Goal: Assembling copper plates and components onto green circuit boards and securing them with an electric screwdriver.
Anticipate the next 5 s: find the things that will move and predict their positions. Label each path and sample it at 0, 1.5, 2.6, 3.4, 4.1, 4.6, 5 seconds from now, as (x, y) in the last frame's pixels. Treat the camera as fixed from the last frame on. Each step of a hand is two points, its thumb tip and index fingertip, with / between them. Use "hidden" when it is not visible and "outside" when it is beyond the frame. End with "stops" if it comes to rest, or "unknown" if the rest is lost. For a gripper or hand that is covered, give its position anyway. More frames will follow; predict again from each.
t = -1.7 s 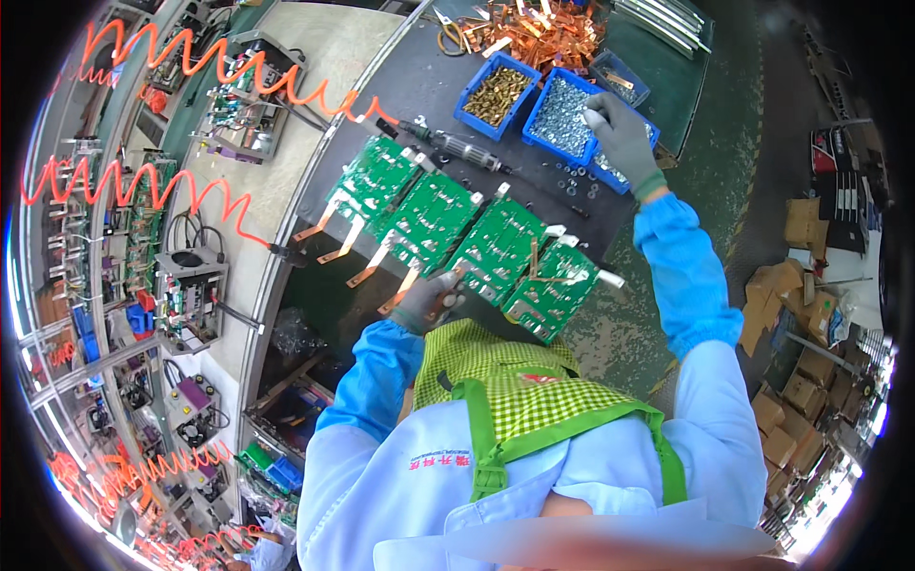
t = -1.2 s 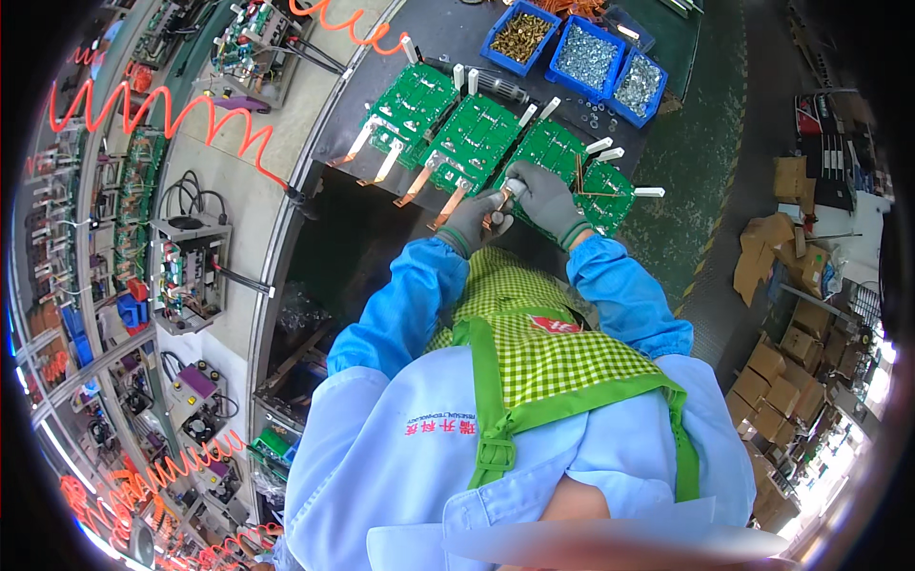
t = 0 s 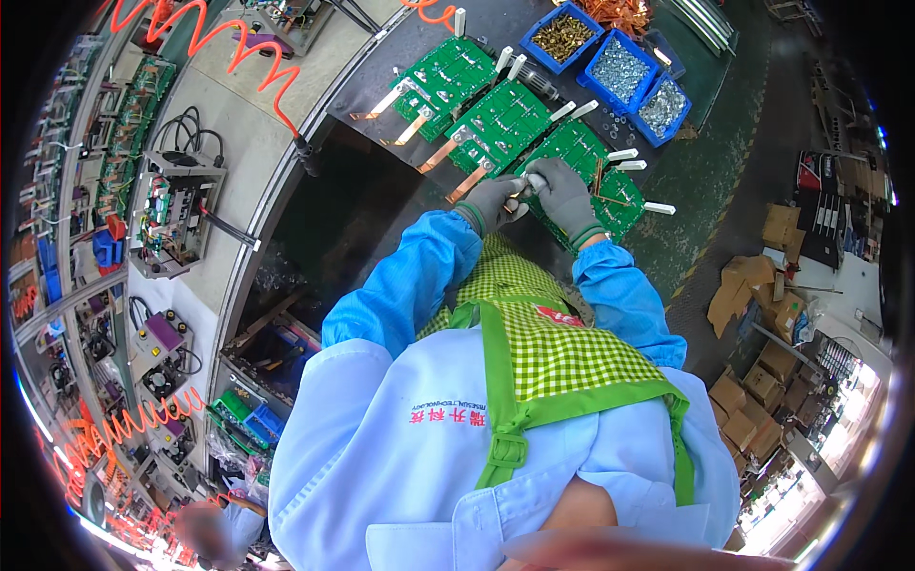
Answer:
handful of brass bolts: hidden hidden hidden hidden (572, 66) (530, 256) hidden
left hand: (520, 183)/(527, 185) (520, 185)/(527, 184) (487, 197)/(501, 202) (537, 110)/(530, 101) (555, 44)/(575, 44) (544, 229)/(556, 239) (530, 228)/(533, 226)
right hand: (536, 178)/(533, 170) (535, 186)/(539, 179) (627, 70)/(626, 53) (568, 28)/(561, 21) (647, 55)/(638, 34) (624, 215)/(627, 201) (600, 205)/(600, 195)

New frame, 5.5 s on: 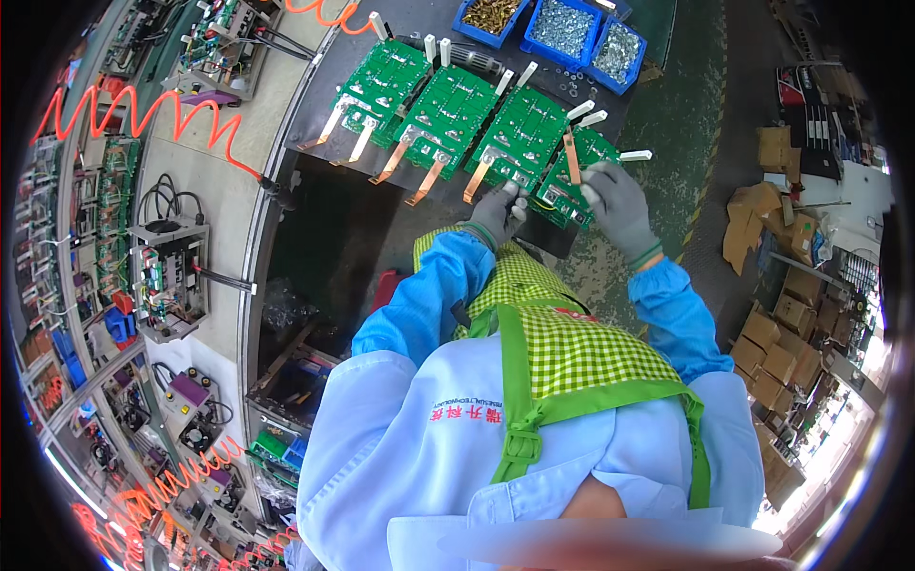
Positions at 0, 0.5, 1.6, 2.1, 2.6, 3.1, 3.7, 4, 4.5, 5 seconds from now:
bent copper strip: (572, 158) (529, 204) (513, 206) (505, 217) (502, 226) (513, 214) (511, 202) stops
left hand: (510, 184)/(516, 184) (509, 188)/(519, 188) (518, 185)/(520, 190) (504, 200)/(506, 210) (501, 207)/(504, 208) (507, 202)/(509, 202) (514, 187)/(518, 192) stops
right hand: (587, 191)/(586, 179) (540, 224)/(537, 210) (619, 144)/(620, 129) (614, 67)/(617, 57) (610, 35)/(610, 32) (556, 43)/(550, 39) (558, 160)/(551, 151) (524, 176)/(522, 168) (522, 178)/(519, 171) (533, 179)/(530, 172)

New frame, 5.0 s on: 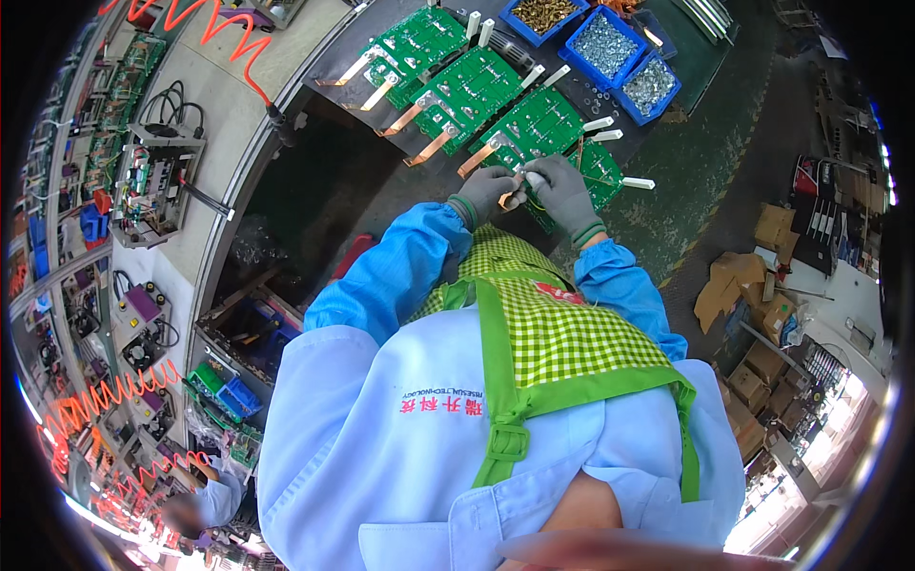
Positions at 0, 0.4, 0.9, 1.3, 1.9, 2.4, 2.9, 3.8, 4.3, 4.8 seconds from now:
bent copper strip: (580, 153) (580, 153) (580, 153) (580, 153) (580, 153) (586, 157) (579, 211) (563, 228) (546, 214) (536, 222)
left hand: (516, 182)/(520, 183) (518, 183)/(522, 184) (519, 185)/(522, 184) (521, 186)/(526, 181) (511, 181)/(517, 181) (478, 215)/(488, 211) (514, 195)/(518, 197) (528, 199)/(534, 195) (527, 206)/(533, 205) (542, 203)/(537, 206)
right hand: (534, 178)/(532, 171) (532, 178)/(529, 167) (528, 180)/(531, 173) (519, 174)/(537, 173) (520, 185)/(529, 174) (579, 169)/(591, 163) (575, 243)/(578, 233) (557, 257)/(560, 249) (543, 245)/(544, 236) (553, 245)/(554, 228)

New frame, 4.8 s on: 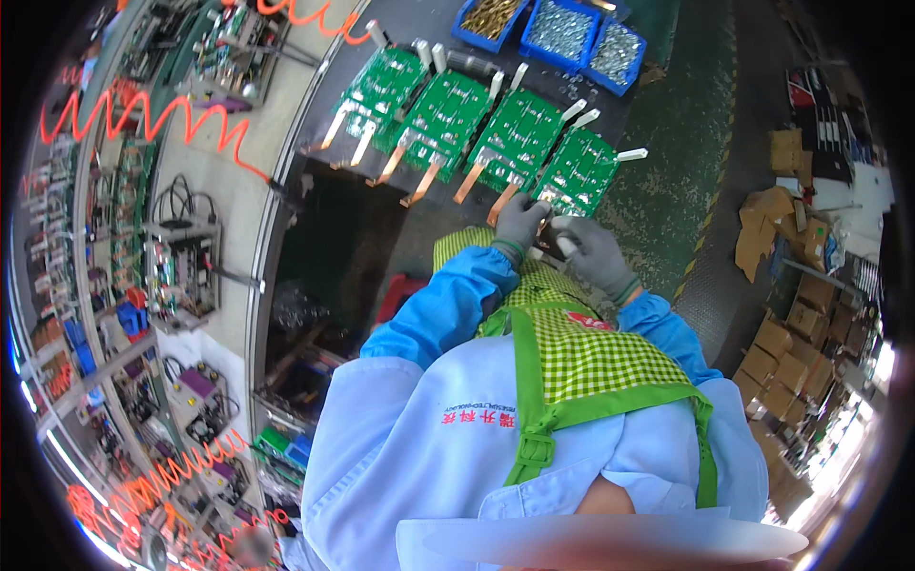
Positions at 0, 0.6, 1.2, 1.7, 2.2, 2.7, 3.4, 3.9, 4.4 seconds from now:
bent copper strip: (543, 223) (539, 212) (530, 227) (531, 223) (535, 214) (539, 204) (537, 215) (537, 222) (535, 225)
left hand: (546, 201)/(543, 205) (536, 214)/(536, 220) (524, 226)/(523, 234) (525, 233)/(521, 236) (535, 221)/(533, 224) (538, 208)/(539, 212) stops
right hand: (565, 240)/(561, 223) (638, 70)/(640, 64) (621, 51)/(622, 49) (568, 41)/(561, 39) (571, 31)/(567, 28) (583, 185)/(579, 172) (557, 192)/(552, 186) (552, 201)/(550, 192) (547, 200)/(550, 194)

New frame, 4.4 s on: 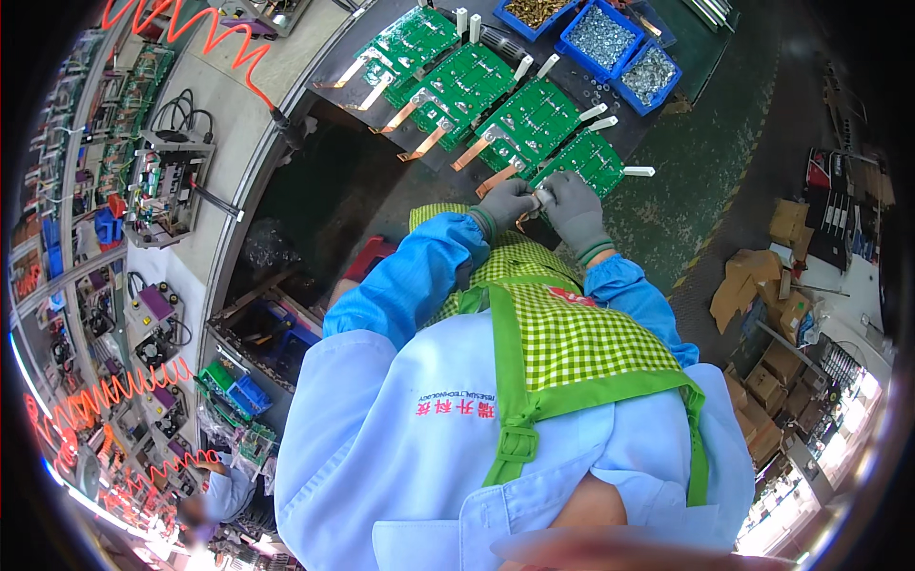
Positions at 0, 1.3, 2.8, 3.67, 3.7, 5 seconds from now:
bent copper strip: hidden hidden (630, 252) (576, 238) (576, 238) (557, 231)
left hand: (536, 202)/(536, 202) (530, 198)/(536, 204) (556, 224)/(561, 222) (554, 223)/(562, 221) (555, 223)/(564, 221) (563, 218)/(561, 222)
right hand: (544, 194)/(549, 189) (664, 125)/(671, 120) (643, 249)/(654, 262) (578, 258)/(590, 261) (575, 259)/(586, 261) (551, 267)/(565, 266)

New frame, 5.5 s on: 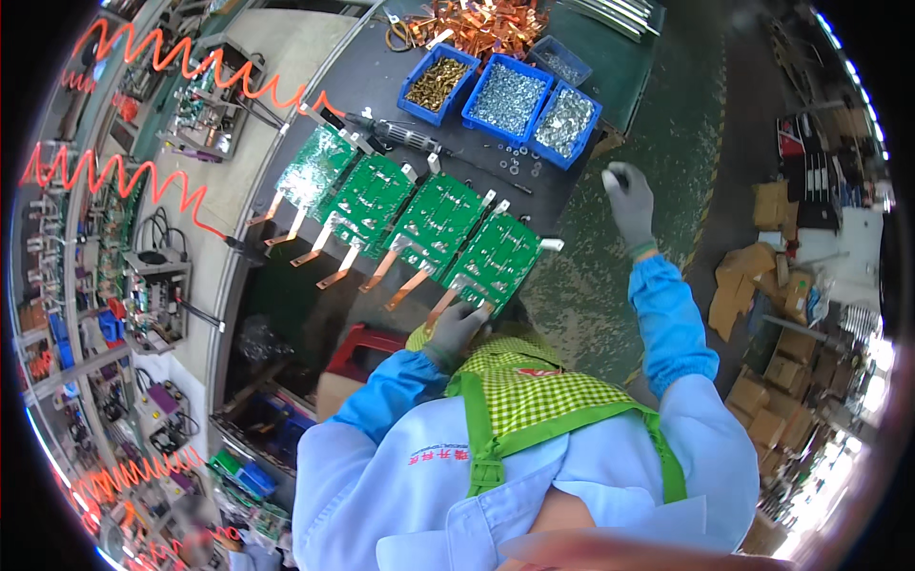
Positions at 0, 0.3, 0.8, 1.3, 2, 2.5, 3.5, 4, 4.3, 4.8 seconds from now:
left hand: (485, 310)/(487, 317) (480, 327)/(480, 338) (479, 335)/(482, 341) (480, 334)/(481, 337) (482, 330)/(483, 334) (484, 328)/(484, 328) (489, 321)/(490, 323) (487, 311)/(487, 318) (493, 306)/(494, 307) (492, 306)/(494, 308)
right hand: (610, 177)/(617, 167) (591, 81)/(590, 70) (575, 73)/(566, 68) (539, 167)/(538, 160) (538, 172)/(536, 166) (572, 114)/(571, 103) (522, 99)/(513, 97) (572, 271)/(568, 258) (498, 304)/(496, 294) (499, 303)/(498, 292)

